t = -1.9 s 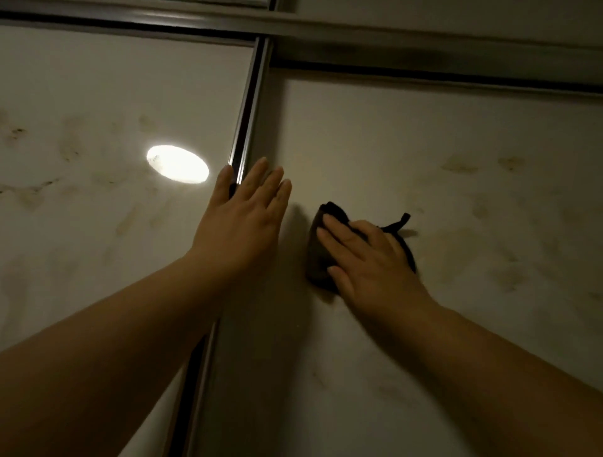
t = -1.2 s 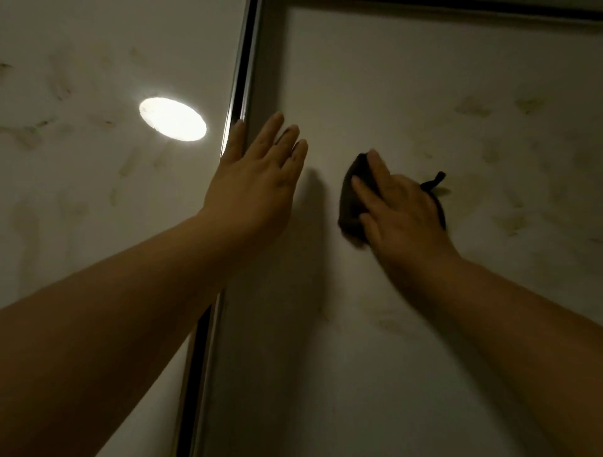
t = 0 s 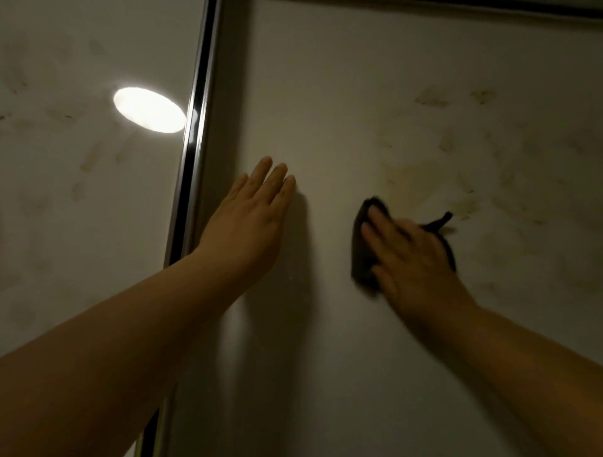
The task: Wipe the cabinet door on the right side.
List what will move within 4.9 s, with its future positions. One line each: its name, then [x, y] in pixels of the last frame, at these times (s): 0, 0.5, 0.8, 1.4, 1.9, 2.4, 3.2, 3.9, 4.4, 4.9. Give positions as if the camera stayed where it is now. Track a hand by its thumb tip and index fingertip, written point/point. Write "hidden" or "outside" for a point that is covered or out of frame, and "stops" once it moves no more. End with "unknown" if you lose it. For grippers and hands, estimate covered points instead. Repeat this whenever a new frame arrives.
dark gray rag: [375, 245] [386, 244] [377, 179] [373, 145] [396, 145] [422, 128] [397, 84] [397, 146] [407, 148] [432, 167]
left hand: [271, 211]/[294, 159] [294, 212]/[315, 160] [323, 190]/[327, 150] [327, 193]/[329, 154] [331, 170]/[332, 134] [337, 169]/[339, 131] [356, 149]/[353, 113] [378, 155]/[373, 120] [377, 173]/[381, 138] [376, 195]/[372, 165]
right hand: [375, 264]/[367, 225] [389, 267]/[377, 228] [372, 190]/[372, 153] [366, 153]/[371, 117] [394, 149]/[397, 121] [424, 131]/[426, 104] [395, 93]/[392, 68] [395, 155]/[387, 122] [407, 152]/[402, 121] [432, 171]/[430, 142]

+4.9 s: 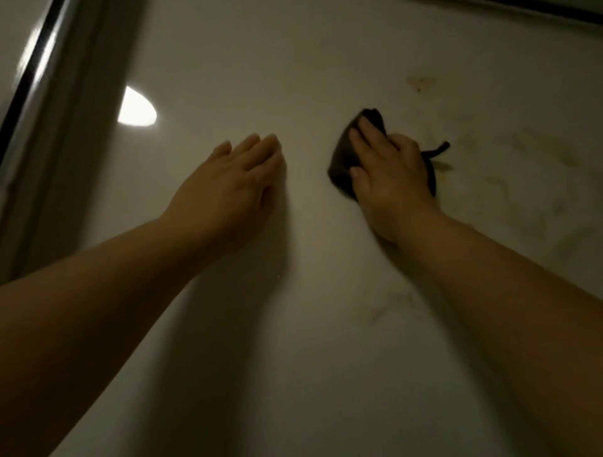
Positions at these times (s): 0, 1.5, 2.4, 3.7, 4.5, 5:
dark gray rag: [354, 155] [373, 289] [391, 248] [441, 154] [441, 99] [478, 163]
left hand: [275, 182]/[280, 148] [289, 227]/[304, 185] [341, 219]/[347, 178] [355, 160]/[359, 120] [352, 152]/[357, 113] [399, 186]/[405, 144]
right hand: [352, 160]/[355, 127] [378, 311]/[360, 268] [391, 267]/[382, 225] [444, 161]/[437, 130] [443, 102]/[438, 77] [480, 174]/[465, 144]

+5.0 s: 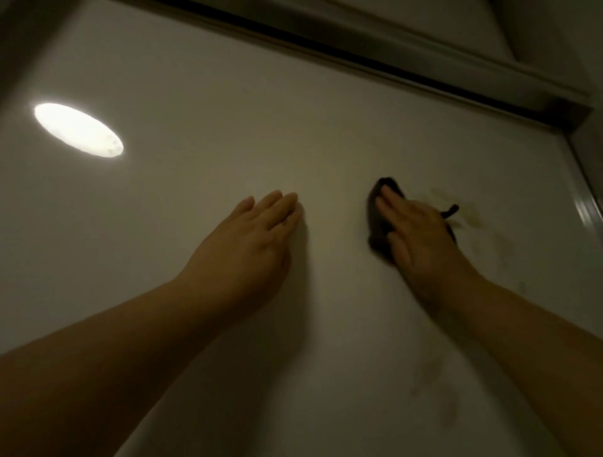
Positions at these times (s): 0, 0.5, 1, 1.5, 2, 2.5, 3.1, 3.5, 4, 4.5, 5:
dark gray rag: [384, 221] [395, 255] [396, 290] [383, 343] [426, 316] [477, 298] [466, 258] [506, 257] [474, 243] [423, 251] [353, 183]
left hand: [290, 241]/[303, 198] [316, 271]/[323, 231] [322, 296]/[329, 257] [361, 294]/[359, 254] [388, 320]/[389, 277] [381, 333]/[381, 286] [398, 317]/[400, 274] [394, 304]/[398, 265] [379, 275]/[379, 243] [356, 273]/[358, 235] [326, 260]/[324, 222]
right hand: [385, 232]/[374, 201] [400, 273]/[385, 237] [400, 309]/[388, 266] [391, 368]/[376, 313] [430, 340]/[419, 292] [484, 314]/[475, 276] [469, 269]/[470, 239] [507, 263]/[508, 235] [477, 253]/[467, 225] [433, 265]/[415, 233] [356, 188]/[348, 159]

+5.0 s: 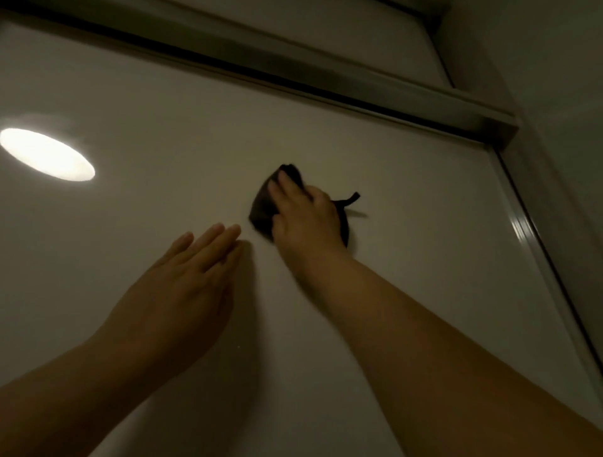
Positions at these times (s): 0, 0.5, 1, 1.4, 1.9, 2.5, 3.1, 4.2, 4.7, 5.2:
dark gray rag: [275, 203] [272, 206] [281, 169] [164, 252] [167, 268] [254, 326] [386, 298] [229, 322] [85, 274] [72, 234]
left hand: [229, 284]/[237, 244] [201, 272]/[208, 234] [100, 277]/[121, 231] [75, 274]/[100, 226] [103, 273]/[126, 233] [163, 334]/[189, 280] [207, 380]/[226, 324] [139, 327]/[165, 280] outside/[46, 242] outside
right hand: [275, 207]/[271, 179] [271, 205]/[271, 175] [286, 178]/[286, 147] [162, 276]/[157, 229] [159, 291]/[170, 238] [248, 354]/[259, 296] [383, 315]/[390, 278] [233, 357]/[219, 303] [62, 314]/[51, 249] [62, 252]/[69, 197]

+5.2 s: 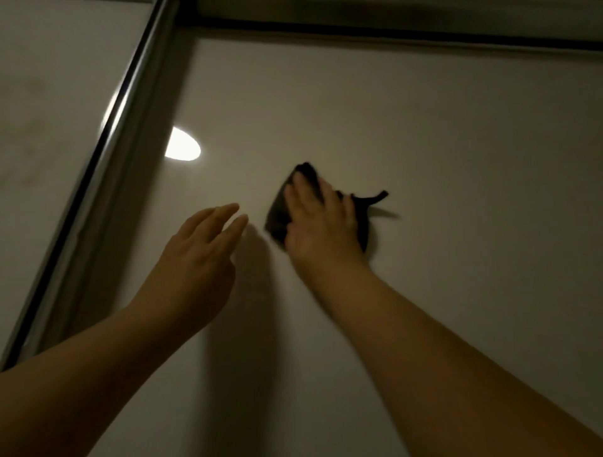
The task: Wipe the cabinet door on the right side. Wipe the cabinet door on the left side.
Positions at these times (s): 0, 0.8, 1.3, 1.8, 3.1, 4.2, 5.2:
dark gray rag: [294, 205] [205, 189] [249, 221] [169, 247] [62, 135] outside outside
left hand: [219, 262]/[238, 219] [151, 242]/[180, 208] [80, 234]/[105, 191] [48, 225]/[70, 188] outside outside outside
right hand: [291, 219]/[287, 178] [184, 214]/[185, 172] [239, 231]/[252, 198] [161, 267]/[169, 230] [52, 146]/[58, 103] outside outside

